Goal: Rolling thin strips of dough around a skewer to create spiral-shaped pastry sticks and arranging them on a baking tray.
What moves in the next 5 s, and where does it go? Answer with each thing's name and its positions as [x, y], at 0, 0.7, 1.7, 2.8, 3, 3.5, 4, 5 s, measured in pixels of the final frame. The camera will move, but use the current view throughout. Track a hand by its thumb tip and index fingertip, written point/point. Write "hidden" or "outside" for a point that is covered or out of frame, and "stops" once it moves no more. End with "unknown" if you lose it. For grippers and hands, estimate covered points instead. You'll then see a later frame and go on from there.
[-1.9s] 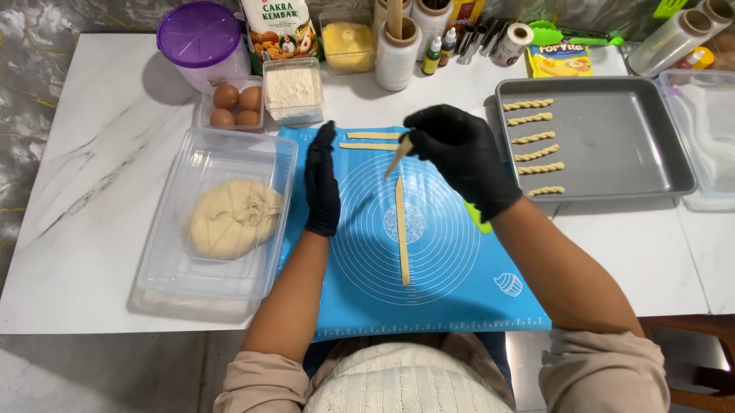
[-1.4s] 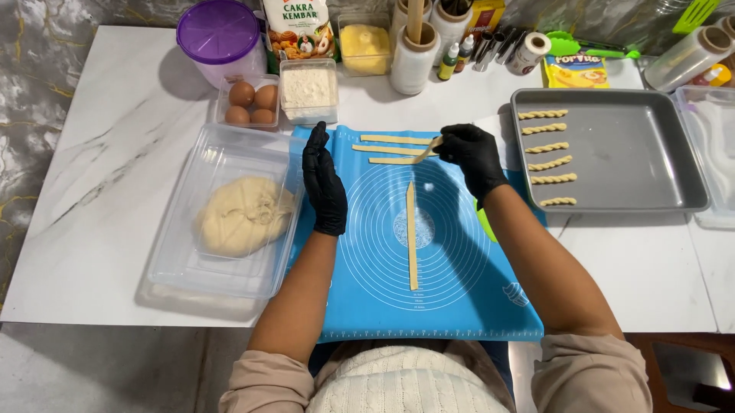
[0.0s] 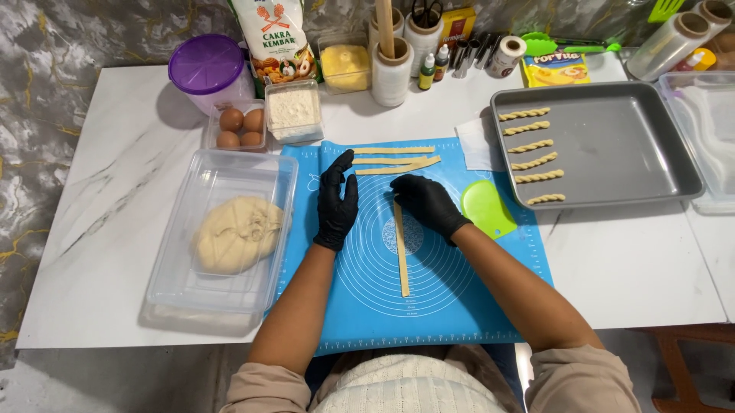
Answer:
thin dough strip: [401, 243] [400, 245] [407, 246] [404, 258] [396, 273] [382, 236] [403, 238] [411, 238]
left hand: [352, 173]/[354, 157] [353, 178]/[355, 160] [375, 190]/[381, 179] [372, 180]/[375, 173] [358, 172]/[364, 162] [351, 170]/[357, 160] [386, 196]/[394, 185] [366, 238]/[365, 232]
right hand: [397, 197]/[394, 184] [397, 207]/[393, 186] [404, 206]/[403, 184] [395, 244]/[391, 233] [387, 258]/[381, 246] [412, 220]/[407, 207] [451, 233]/[449, 224] [456, 236]/[453, 226]

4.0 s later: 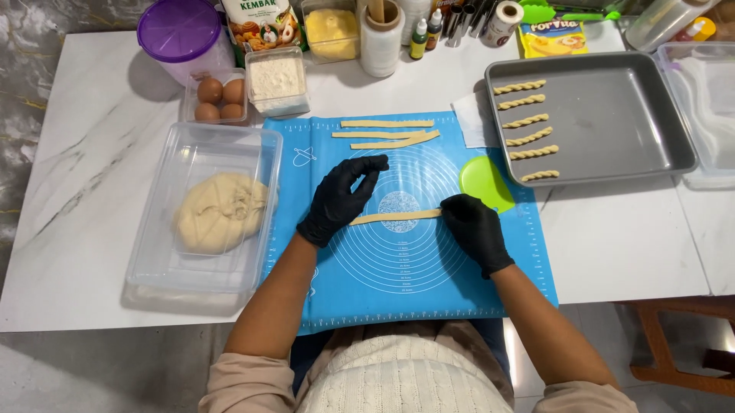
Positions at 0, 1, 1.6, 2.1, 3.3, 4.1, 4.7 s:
left hand: [377, 172]/[386, 159] [357, 215]/[355, 210] [359, 209]/[359, 204] [349, 218]/[351, 202] [393, 261]/[382, 220] [386, 269]/[377, 229] [381, 255]/[372, 218]
right hand: [444, 210]/[442, 201] [449, 213]/[446, 203] [454, 208]/[453, 200] [456, 212]/[452, 205] [408, 230]/[418, 197] [400, 183]/[405, 150] [419, 159]/[423, 127]

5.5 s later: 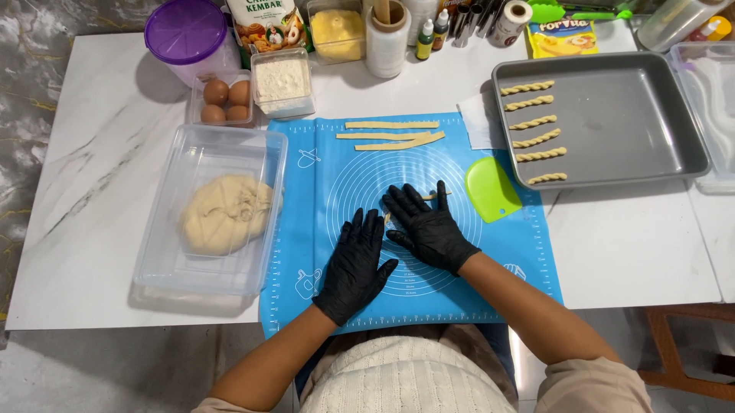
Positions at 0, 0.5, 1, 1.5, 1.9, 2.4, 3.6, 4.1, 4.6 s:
thin dough strip: [388, 216] [373, 222] [364, 212] [374, 209] [385, 200] [399, 230] [413, 234] [403, 223] [394, 220]
left hand: [397, 260]/[384, 219] [398, 283]/[380, 240] [391, 280]/[373, 238] [372, 271]/[358, 243] [356, 231]/[350, 206] [351, 235]/[347, 236] [414, 274]/[411, 236] [397, 272]/[389, 232] [386, 279]/[373, 243]
right hand: [385, 235]/[382, 200] [368, 211]/[360, 180] [346, 191]/[339, 159] [363, 166]/[355, 132] [420, 181]/[414, 175] [454, 226]/[449, 218] [415, 229]/[417, 197] [406, 197]/[403, 166] [393, 181]/[394, 141]

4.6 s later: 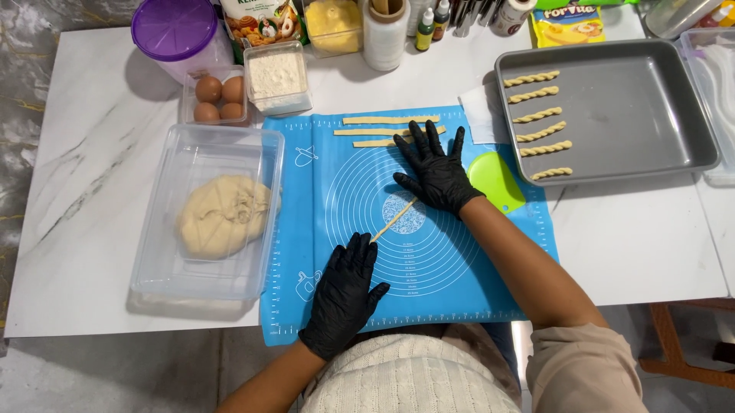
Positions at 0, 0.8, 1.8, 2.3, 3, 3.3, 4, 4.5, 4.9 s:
thin dough strip: [395, 219] [387, 212] [379, 224] [365, 233] [383, 221] [402, 206] [392, 200] [379, 198] [380, 198]
left hand: [388, 279]/[374, 243] [379, 277]/[367, 246] [377, 240]/[357, 201] [384, 273]/[360, 232] [372, 279]/[357, 242] [414, 240]/[396, 198] [397, 255]/[387, 215] [375, 261]/[361, 223] [357, 255]/[354, 230]
right hand: [394, 178]/[394, 136] [371, 151]/[372, 108] [385, 234]/[372, 199] [348, 216]/[336, 189] [409, 201]/[399, 167] [409, 201]/[403, 169] [381, 162]/[376, 126] [368, 144]/[367, 104] [375, 122]/[380, 82]

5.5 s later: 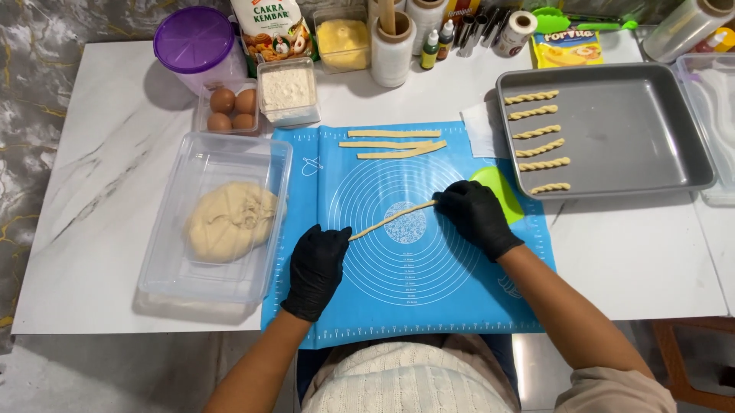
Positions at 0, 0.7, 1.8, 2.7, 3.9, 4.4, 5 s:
thin dough strip: [392, 217] [403, 252] [398, 245] [388, 240] [387, 206] [385, 211] [395, 205]
left hand: [345, 246]/[349, 230] [346, 263]/[356, 250] [393, 280]/[386, 240] [367, 302]/[364, 277] [345, 234]/[340, 222] [333, 238]/[330, 233] [334, 211]/[342, 203]
right hand: [439, 210]/[435, 202] [456, 257]/[452, 246] [410, 234]/[409, 199] [387, 192]/[388, 148] [428, 179]/[421, 167] [439, 188]/[434, 177] [447, 174]/[441, 166]

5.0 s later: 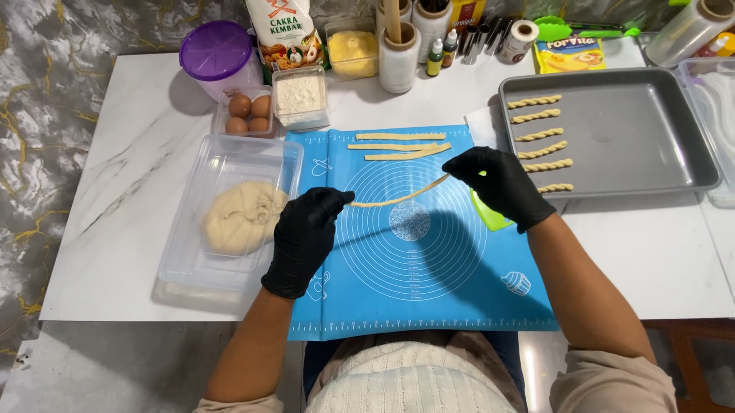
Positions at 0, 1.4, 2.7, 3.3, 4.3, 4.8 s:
thin dough strip: [399, 198] [412, 242] [405, 237] [403, 232] [395, 223] [395, 217]
left hand: [341, 203]/[348, 196] [335, 237]/[337, 209] [396, 279]/[386, 244] [390, 286]/[381, 251] [381, 286]/[369, 251] [374, 280]/[363, 246]
right hand: [449, 170]/[443, 163] [475, 252]/[472, 225] [416, 219]/[414, 184] [406, 201]/[404, 161] [397, 169]/[394, 137] [386, 155]/[383, 128]

